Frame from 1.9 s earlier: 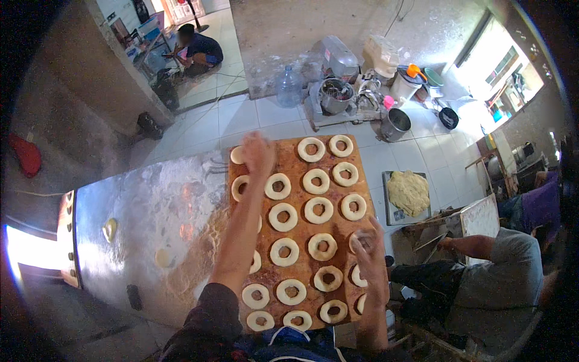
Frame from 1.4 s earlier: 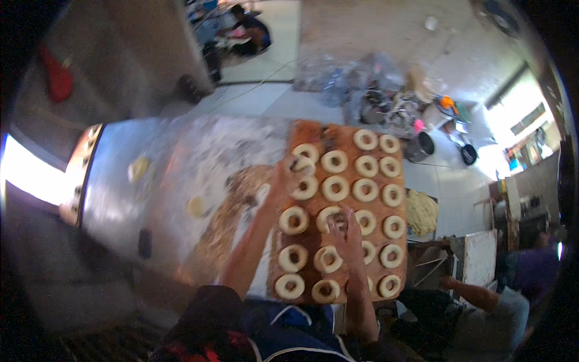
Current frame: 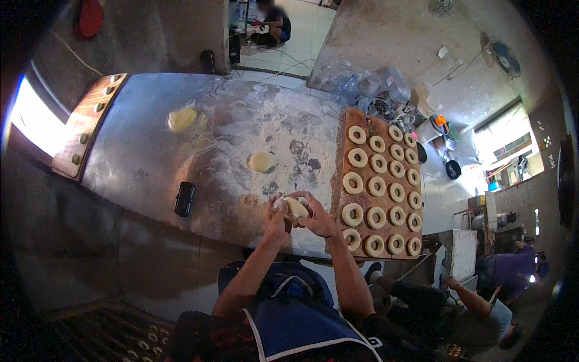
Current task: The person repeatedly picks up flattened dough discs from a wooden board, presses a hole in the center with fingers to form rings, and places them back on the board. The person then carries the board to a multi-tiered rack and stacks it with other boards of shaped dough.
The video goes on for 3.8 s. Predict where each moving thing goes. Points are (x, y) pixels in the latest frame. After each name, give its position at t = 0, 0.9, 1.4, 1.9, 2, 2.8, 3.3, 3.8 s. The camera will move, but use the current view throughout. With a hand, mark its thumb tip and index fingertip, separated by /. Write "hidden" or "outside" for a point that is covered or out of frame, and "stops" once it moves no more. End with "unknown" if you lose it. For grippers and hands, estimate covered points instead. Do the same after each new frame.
pale round dough piece: (295, 208) (351, 181) (375, 158) (384, 139) (384, 127) stops
pale round dough piece: (261, 161) (261, 161) (261, 161) (261, 161) (261, 161) (261, 161) (281, 178) (271, 196)
left hand: (287, 205)/(282, 194) (332, 166)/(342, 170) (360, 145)/(365, 151) (372, 122)/(373, 126) (372, 114)/(371, 116) (291, 137)/(283, 131) (278, 178)/(272, 172) (271, 202)/(267, 195)
right hand: (296, 216)/(294, 197) (363, 170)/(355, 178) (387, 147)/(377, 160) (395, 130)/(388, 135) (388, 128)/(387, 127) (399, 197)/(401, 189) (308, 191)/(308, 179) (274, 201)/(277, 188)

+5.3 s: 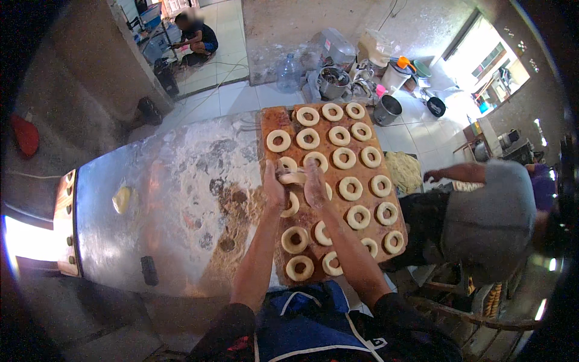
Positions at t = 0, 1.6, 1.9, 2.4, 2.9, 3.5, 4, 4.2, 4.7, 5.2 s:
wooden board of dough rings: (332, 186) (320, 197) (327, 190) (333, 177) (239, 246) (98, 355) hidden hidden hidden hidden
pale dough ring: (332, 112) (332, 112) (334, 111) (335, 111) (197, 105) hidden hidden hidden hidden hidden
pale round dough piece: (308, 116) (308, 116) (310, 115) (308, 113) (165, 128) hidden hidden hidden hidden hidden
pale round dough piece: (291, 178) (277, 118) (280, 116) (273, 114) (133, 154) hidden hidden hidden hidden hidden
left hand: (272, 160)/(286, 166) (258, 193)/(253, 192) (285, 257)/(276, 253) (265, 251)/(270, 247) (208, 333)/(213, 311) outside unknown
right hand: (304, 160)/(303, 177) (403, 225)/(405, 231) (401, 213)/(402, 217) (414, 208)/(406, 213) (278, 222)/(278, 215) (100, 296)/(92, 286) unknown

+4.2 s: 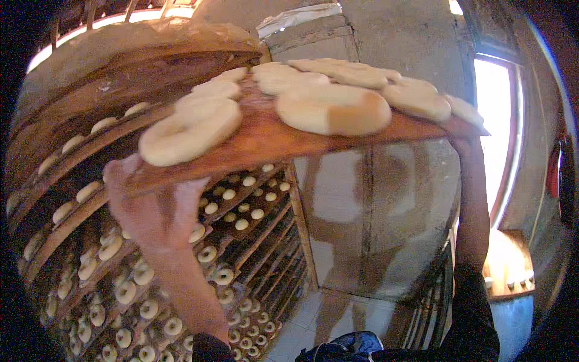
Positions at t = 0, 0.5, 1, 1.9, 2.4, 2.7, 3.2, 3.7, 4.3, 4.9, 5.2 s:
wooden board of dough rings: (303, 113) (276, 77) (252, 75) (213, 110) hidden hidden hidden hidden hidden hidden hidden
left hand: (123, 164)/(153, 138) (136, 93)/(182, 72) (227, 66)/(217, 55) (202, 109)/(193, 112) (259, 313)/(261, 318) outside unknown
right hand: (440, 119)/(443, 100) (356, 77)/(349, 67) (335, 59)/(306, 58) (258, 82)/(254, 84) (251, 302)/(250, 307) outside unknown

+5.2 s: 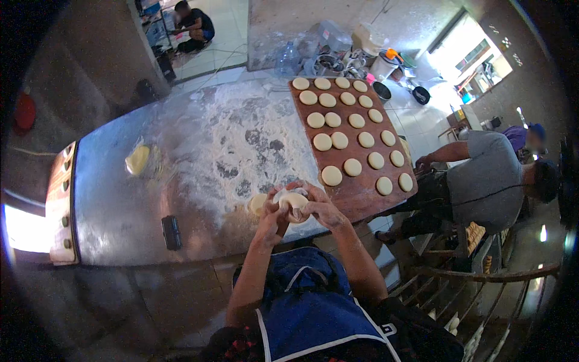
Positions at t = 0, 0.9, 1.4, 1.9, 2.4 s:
flat dough disc: (294, 206) (323, 193) (349, 196) (359, 206) (357, 210)
left hand: (286, 204)/(279, 188) (301, 178)/(312, 190) (329, 183)/(335, 191) (341, 190)/(346, 200) (340, 196)/(343, 198)
right hand: (301, 207)/(289, 189) (330, 176)/(320, 196) (358, 179)/(344, 196) (368, 190)/(355, 206) (366, 196)/(354, 207)

